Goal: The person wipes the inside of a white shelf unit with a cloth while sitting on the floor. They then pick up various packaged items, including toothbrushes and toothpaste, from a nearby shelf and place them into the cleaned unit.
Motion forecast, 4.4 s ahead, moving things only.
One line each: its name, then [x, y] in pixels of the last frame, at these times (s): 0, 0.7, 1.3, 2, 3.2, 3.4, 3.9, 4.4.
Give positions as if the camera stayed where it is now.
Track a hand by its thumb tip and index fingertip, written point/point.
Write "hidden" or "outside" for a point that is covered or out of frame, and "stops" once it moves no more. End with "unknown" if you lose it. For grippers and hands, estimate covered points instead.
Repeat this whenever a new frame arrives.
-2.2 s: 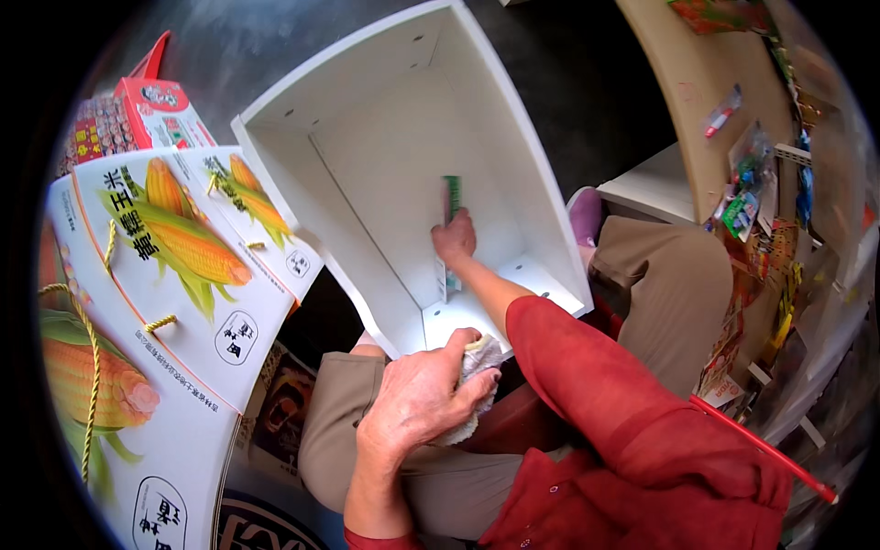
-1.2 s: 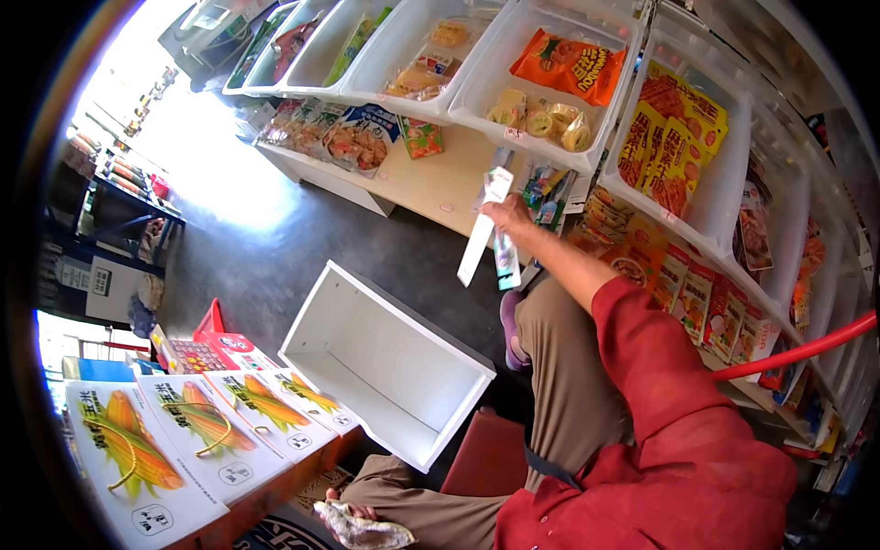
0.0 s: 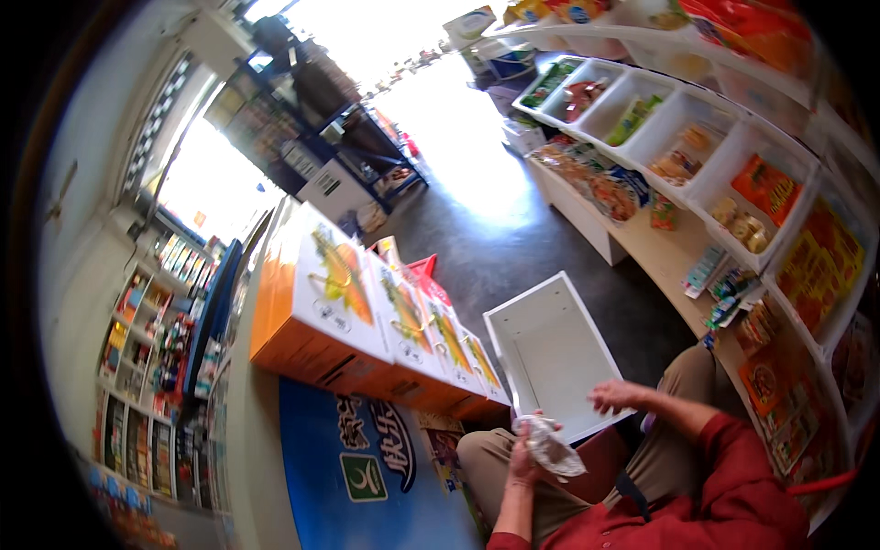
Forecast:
white wooden drawer unit: [554, 357] [554, 357] [554, 357] [555, 363] [568, 380] [568, 378] [563, 373] [556, 368]
white cleaning cloth: [549, 446] [574, 442] [593, 405] [590, 405] [595, 423] [542, 447] [575, 423] [578, 324]
left hand: [522, 424]/[541, 414] [569, 430]/[577, 428] [585, 439]/[585, 436] [565, 435]/[567, 432] [524, 386]/[515, 392] [522, 384]/[515, 388] [525, 390]/[513, 389] [524, 393]/[517, 391]
right hand: [593, 396]/[592, 398] [585, 431]/[590, 438] [598, 399]/[600, 399] [597, 404]/[602, 404] [601, 432]/[602, 430] [560, 455]/[556, 451] [585, 425]/[587, 425] [577, 328]/[584, 320]

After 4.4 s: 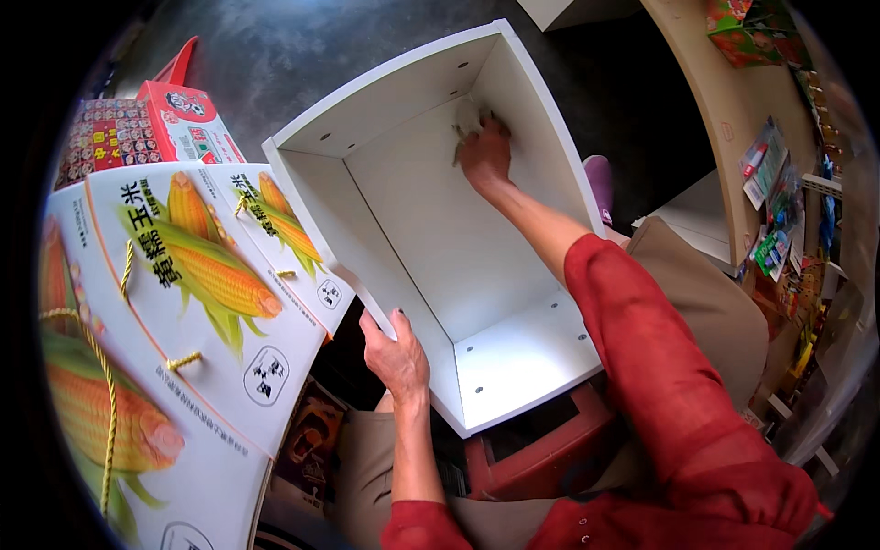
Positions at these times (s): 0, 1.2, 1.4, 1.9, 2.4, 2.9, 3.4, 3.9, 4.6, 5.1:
white cleaning cloth: [470, 126] [414, 171] [382, 153] [382, 184] [478, 308] [466, 113] [449, 112] [471, 207] [459, 115] [397, 193]
right hand: [467, 136]/[481, 121] [411, 192]/[414, 169] [361, 187]/[361, 157] [379, 214]/[365, 190] [471, 325]/[464, 313] [444, 137]/[476, 108] [441, 122]/[451, 98] [472, 235]/[446, 201] [455, 143]/[466, 114] [402, 228]/[385, 201]

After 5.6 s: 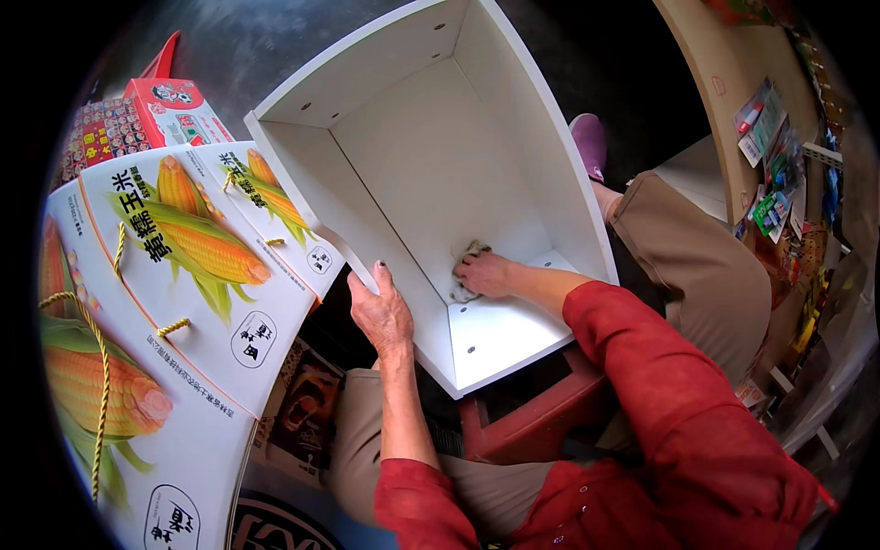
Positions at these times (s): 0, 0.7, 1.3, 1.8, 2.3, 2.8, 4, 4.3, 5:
white wooden drawer unit: [432, 190] [436, 210] [439, 211] [438, 207] [439, 208] [440, 209] [439, 210] [440, 210] [428, 189]
white cleaning cloth: [467, 269] [488, 259] [462, 271] [525, 229] [526, 207] [512, 262] [521, 232] [518, 232] [451, 270]
right hand: [479, 282]/[476, 279] [499, 284]/[497, 272] [459, 308]/[454, 303] [520, 267]/[520, 261] [523, 244]/[523, 223] [490, 257]/[504, 250] [534, 263]/[535, 255] [508, 271]/[511, 262] [421, 273]/[425, 270]

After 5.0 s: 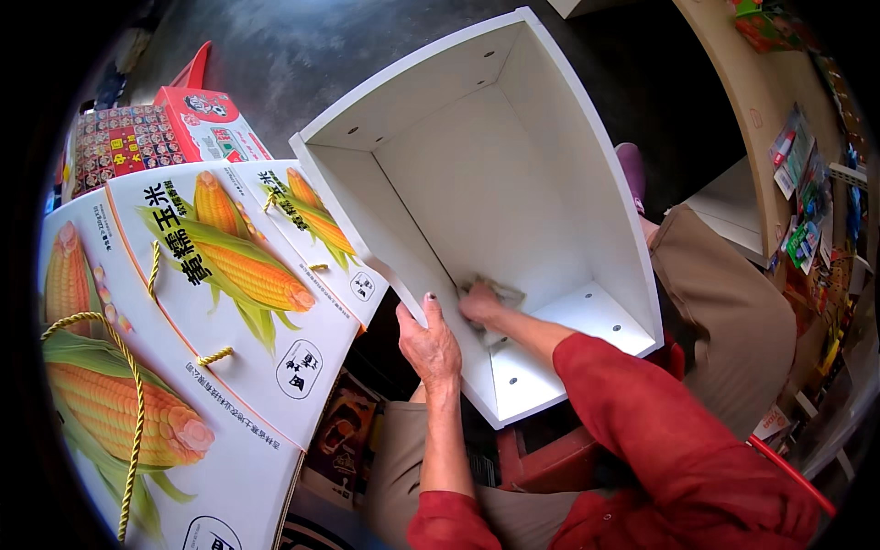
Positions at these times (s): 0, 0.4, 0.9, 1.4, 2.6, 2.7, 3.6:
white cleaning cloth: [492, 298] [438, 161] [423, 193] [446, 223] [479, 137] [492, 158] [512, 289]
right hand: [462, 301]/[466, 298] [404, 192]/[410, 168] [449, 252]/[435, 232] [462, 277]/[445, 255] [488, 157]/[493, 120] [504, 186]/[508, 149] [500, 324]/[497, 317]

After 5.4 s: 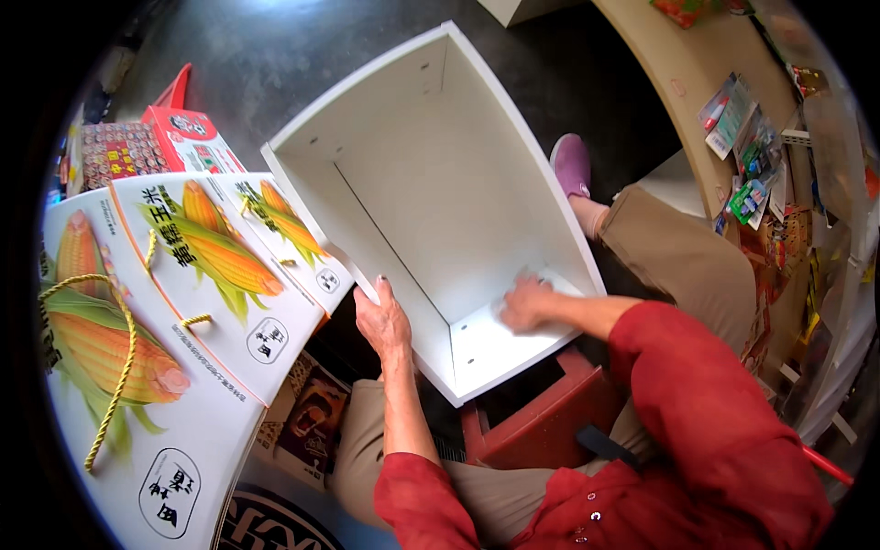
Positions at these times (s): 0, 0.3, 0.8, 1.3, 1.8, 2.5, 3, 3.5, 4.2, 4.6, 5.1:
white wooden drawer unit: [433, 213] [434, 213] [405, 208] [401, 202] [416, 209] [419, 228] [424, 228] [431, 220] [497, 259] [531, 276] [531, 276]
white cleaning cloth: [523, 291] [459, 350] [402, 211] [390, 190] [444, 288] [470, 275] [467, 294] [515, 229] [640, 280] [667, 319] [619, 244]
left hand: [379, 279]/[372, 282] [379, 278]/[371, 280] [384, 283]/[378, 287] [385, 285]/[379, 287] [381, 281]/[374, 284] [382, 279]/[373, 280] [383, 280]/[375, 283] [376, 272]/[361, 274] [444, 378]/[421, 360] [530, 419]/[522, 407] [548, 387]/[517, 365]
right hand: [504, 318]/[510, 303] [467, 371]/[459, 353] [393, 221]/[401, 217] [392, 232]/[378, 213] [463, 311]/[456, 308] [473, 285]/[472, 275] [452, 317]/[450, 312] [491, 249]/[490, 238] [653, 227]/[637, 238] [704, 250]/[691, 270] [647, 203]/[633, 208]

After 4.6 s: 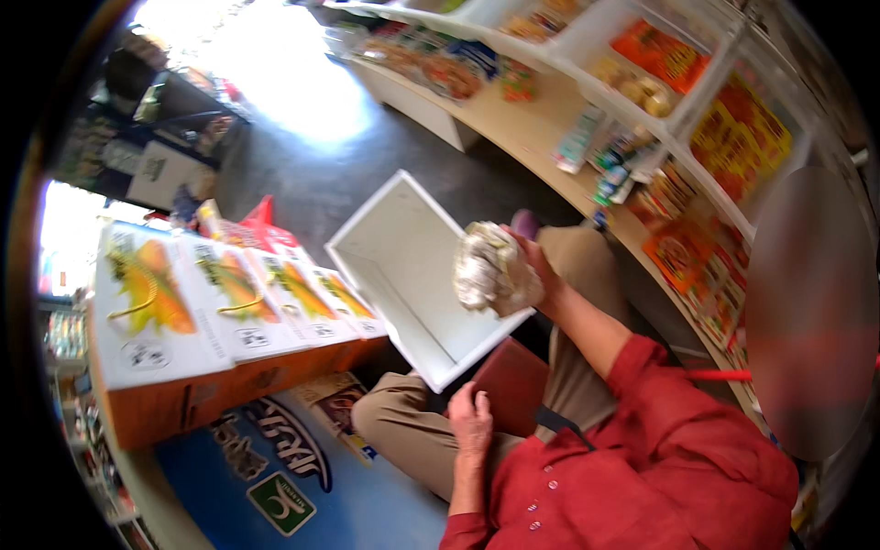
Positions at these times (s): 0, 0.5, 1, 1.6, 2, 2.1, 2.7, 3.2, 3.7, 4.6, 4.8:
white cleaning cloth: [492, 269] [517, 261] [532, 274] [540, 281] [540, 276] [537, 273] [557, 272] [567, 285] [542, 317] [542, 319] [540, 305]
left hand: [479, 392]/[473, 383] [503, 377]/[476, 361] [496, 361]/[481, 357] [496, 357]/[483, 354] [498, 354]/[484, 353] [500, 354]/[484, 352] [511, 343]/[494, 340] [510, 340]/[492, 335] [505, 353]/[486, 340] [525, 348]/[511, 330] [525, 348]/[510, 332]
right hand: [504, 226]/[480, 236] [523, 228]/[517, 235] [529, 273]/[538, 260] [530, 285]/[536, 272] [538, 263]/[543, 255] [537, 254]/[541, 250] [545, 274]/[549, 259] [562, 284]/[566, 281] [545, 330]/[544, 323] [548, 321]/[550, 317] [554, 297]/[550, 304]

